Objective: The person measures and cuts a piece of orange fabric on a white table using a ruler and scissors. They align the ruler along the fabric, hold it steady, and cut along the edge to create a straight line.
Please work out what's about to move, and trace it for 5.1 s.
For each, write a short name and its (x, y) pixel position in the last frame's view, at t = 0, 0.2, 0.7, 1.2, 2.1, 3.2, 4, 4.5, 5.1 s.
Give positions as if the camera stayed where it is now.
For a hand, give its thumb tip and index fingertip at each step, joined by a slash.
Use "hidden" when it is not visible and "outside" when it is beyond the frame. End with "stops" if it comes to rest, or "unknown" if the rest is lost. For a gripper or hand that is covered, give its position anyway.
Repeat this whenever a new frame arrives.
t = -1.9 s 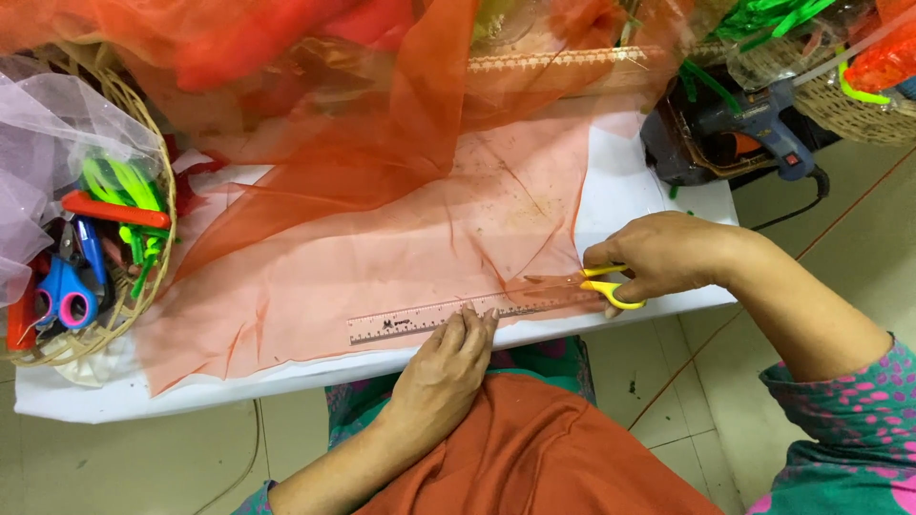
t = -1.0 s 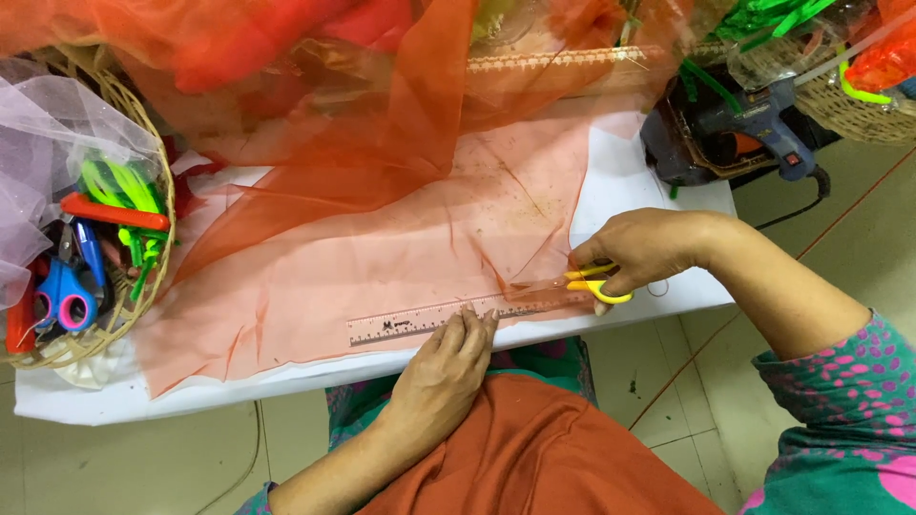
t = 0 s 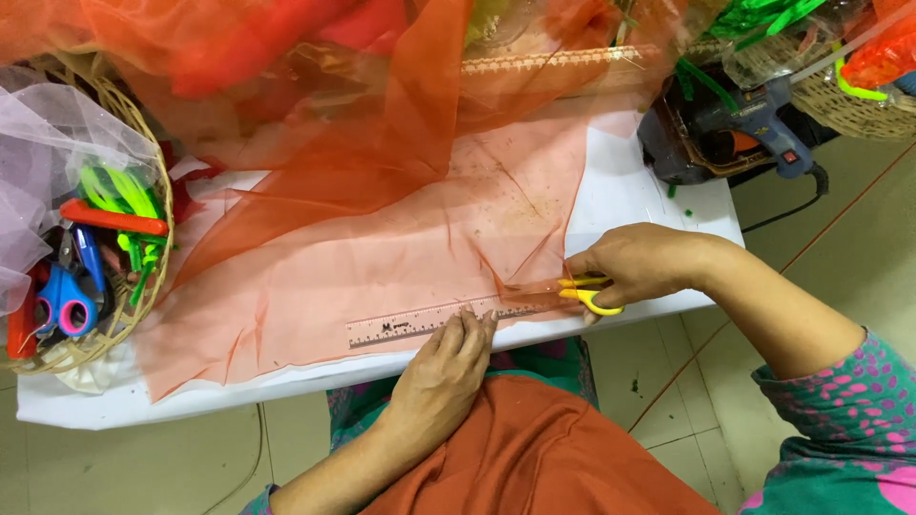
yellow-handled scissors: (563, 289) (562, 288) (553, 289) (551, 289) (540, 291) (523, 294) (510, 292) (507, 291) (498, 293)
right hand: (607, 302)/(585, 296) (602, 298)/(597, 295) (594, 304)/(578, 295) (588, 307)/(569, 294) (586, 302)/(563, 299) (576, 301)/(563, 303) (536, 320)/(524, 297) (542, 301)/(529, 296) (531, 304)/(524, 300)

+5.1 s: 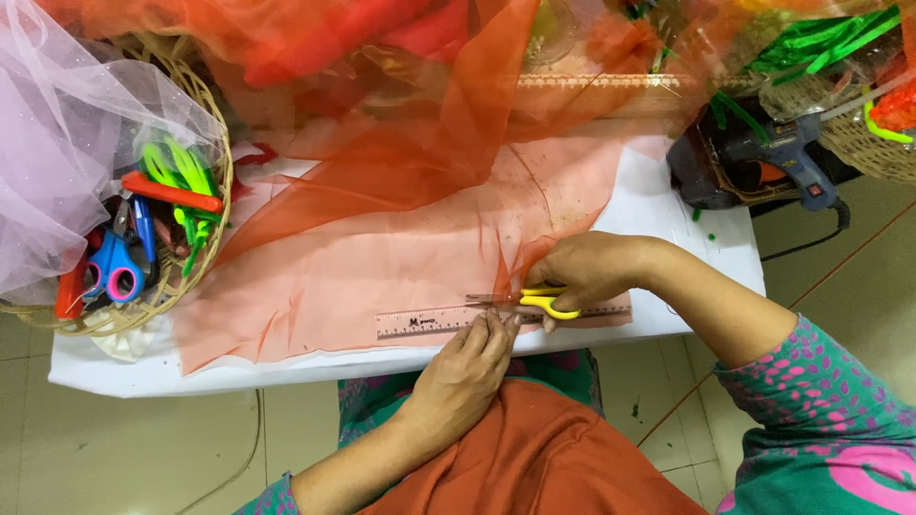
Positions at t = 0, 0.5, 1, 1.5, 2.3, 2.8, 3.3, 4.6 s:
yellow-handled scissors: (524, 298) (521, 298) (509, 299) (497, 302) stops
left hand: (497, 363)/(517, 318) (498, 364)/(519, 318) (498, 363)/(521, 318) (499, 361)/(518, 315) (497, 364)/(512, 317) (496, 362)/(510, 321) (488, 359)/(507, 321) (425, 361)/(413, 330)
right hand: (556, 311)/(549, 307) (553, 316)/(549, 304) (543, 305)/(548, 304) (528, 317)/(528, 307) (522, 313)/(519, 307) (523, 311)/(517, 307) (523, 310)/(517, 308) (521, 321)/(527, 304)

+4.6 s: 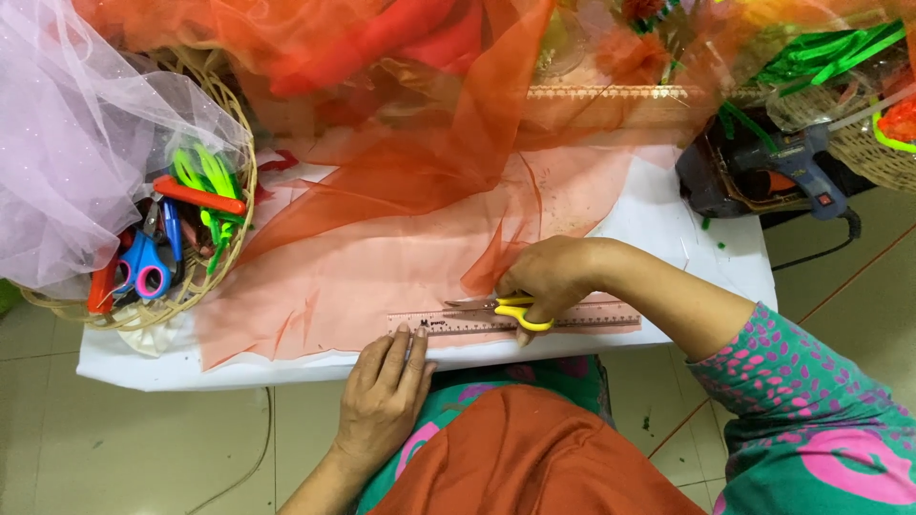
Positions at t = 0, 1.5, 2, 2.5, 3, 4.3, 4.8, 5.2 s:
yellow-handled scissors: (499, 306) (473, 308) (458, 312) (449, 308) (560, 307) (608, 315) (629, 311) (682, 295)
clear plastic ruler: (514, 319) (512, 319) (511, 320) (513, 319) (507, 320) (523, 309) (537, 293) (572, 293)
sheer orange fabric: (448, 236) (448, 236) (448, 236) (448, 236) (444, 233) (456, 219) (465, 213) (469, 211)
left hand: (433, 362)/(422, 331) (430, 360)/(423, 332) (430, 360)/(421, 332) (429, 360)/(422, 334) (428, 360)/(421, 330) (544, 265)/(543, 203) (468, 265)/(471, 220) (482, 303)/(491, 240)
right hand: (527, 326)/(534, 309) (507, 312)/(510, 312) (480, 332)/(493, 313) (484, 310)/(482, 314) (570, 348)/(590, 326) (611, 334)/(603, 292) (618, 331)/(622, 289) (674, 306)/(680, 273)

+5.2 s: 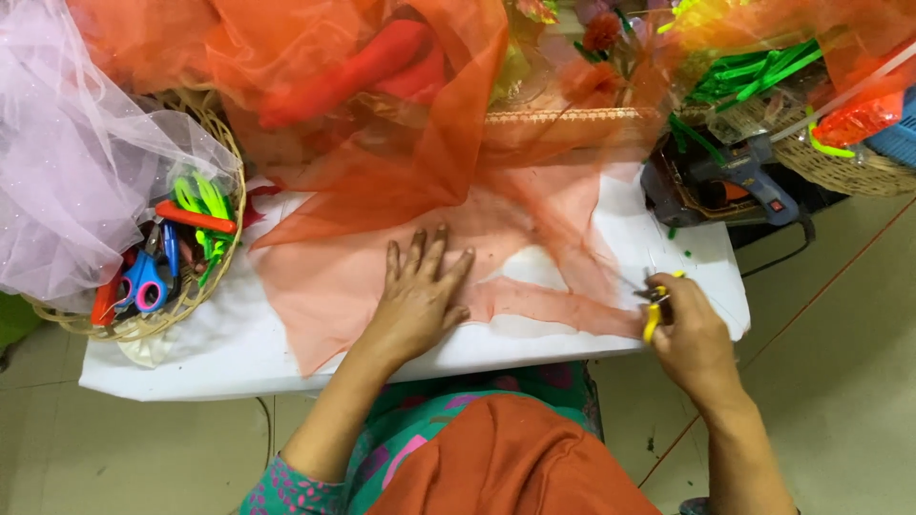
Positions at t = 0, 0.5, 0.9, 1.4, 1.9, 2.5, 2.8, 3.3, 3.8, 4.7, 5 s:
yellow-handled scissors: (654, 302) (769, 332) (609, 290) (612, 290) (634, 317) (501, 330) (500, 333) (564, 318) stops
clear plastic ruler: (551, 303) (621, 313) (533, 271) (538, 279) (529, 289) (443, 319) (445, 321) (446, 322) (441, 323) stops
left hand: (464, 314)/(471, 254) (532, 324)/(539, 257) (420, 296)/(396, 253) (389, 289)/(383, 225) (371, 305)/(358, 270) (348, 325)/(335, 275) (326, 324)/(328, 295) (408, 371)/(397, 330) (411, 372)/(392, 334) (438, 386)/(411, 338) (439, 389)/(431, 344)
right hand: (648, 312)/(649, 281) (720, 360)/(727, 317) (576, 315)/(580, 285) (584, 324)/(585, 295) (601, 339)/(603, 303) (505, 326)/(488, 307) (518, 332)/(488, 315) (549, 334)/(550, 300) stops

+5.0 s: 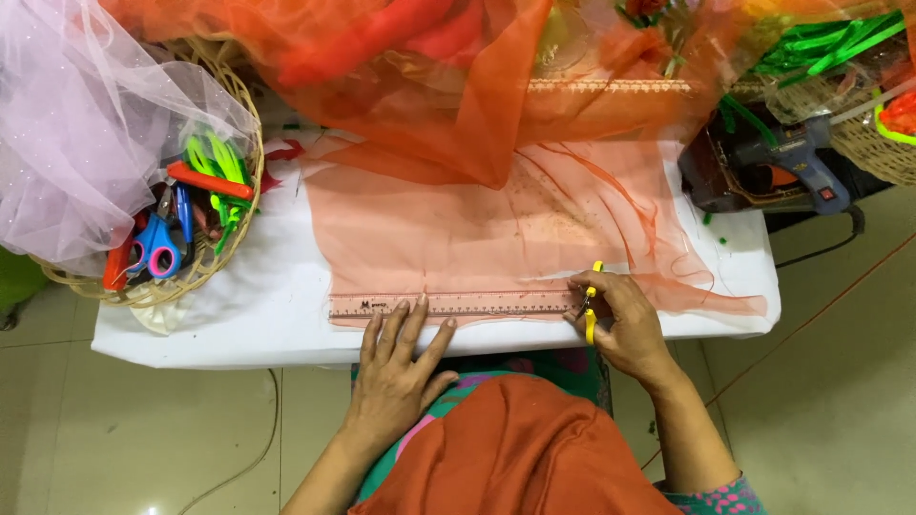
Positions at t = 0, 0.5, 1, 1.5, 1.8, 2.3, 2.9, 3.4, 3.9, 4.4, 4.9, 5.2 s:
yellow-handled scissors: (590, 303) (592, 303) (589, 303) (588, 304) (587, 303) (588, 303) (589, 303) (589, 301) (587, 301) (588, 301) (588, 306) (555, 341)
left hand: (457, 369)/(452, 323) (470, 362)/(464, 317) (453, 360)/(448, 320) (437, 362)/(426, 324) (425, 360)/(401, 321) (387, 368)/(355, 335) (383, 364)/(355, 330) (382, 365)/(354, 331) (408, 367)/(378, 330) (463, 373)/(459, 333) (440, 366)/(463, 342) (442, 366)/(463, 343)
right hand: (569, 314)/(573, 282) (568, 315)/(575, 282) (568, 316)/(573, 283) (567, 316)/(571, 283) (566, 315)/(572, 282) (567, 319)/(572, 281) (570, 314)/(571, 281) (568, 312)/(574, 279) (572, 314)/(573, 279) (573, 313)/(573, 280) (586, 320)/(575, 281) (568, 350)/(539, 312)

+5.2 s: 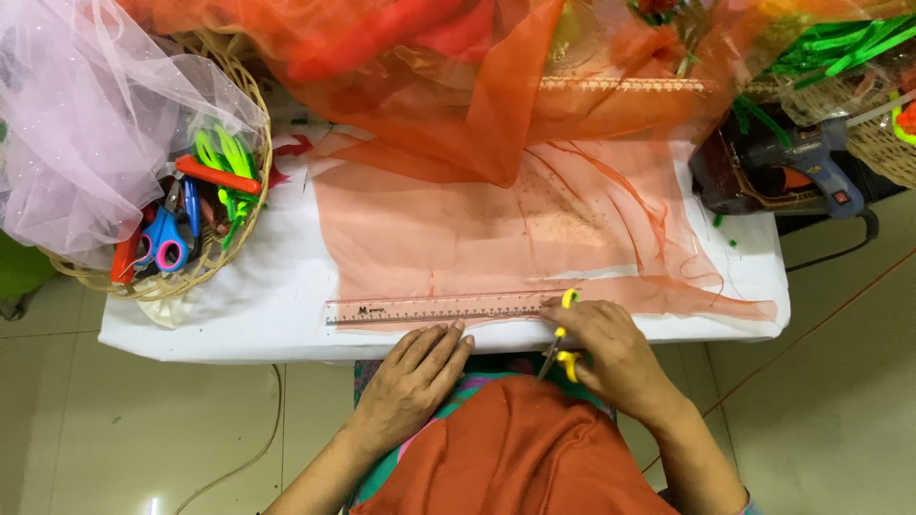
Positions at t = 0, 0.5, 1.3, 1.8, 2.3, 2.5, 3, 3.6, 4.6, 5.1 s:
yellow-handled scissors: (561, 342) (546, 349) (577, 308) stops
left hand: (446, 365)/(468, 342) (465, 370)/(468, 331) (465, 362)/(470, 325) (465, 363)/(470, 326) (443, 355)/(431, 319) (383, 321)/(355, 278) (374, 328)/(343, 286) (370, 327)/(336, 292) (460, 360)/(455, 325) (457, 361)/(456, 325)
right hand: (574, 351)/(545, 312) (579, 353)/(534, 319) (579, 323)/(570, 288) (579, 318)/(570, 286) (567, 316)/(570, 286) (568, 317)/(571, 285) (565, 314)/(571, 282) (566, 315)/(571, 281) (584, 323)/(569, 282) (579, 320)/(570, 283)

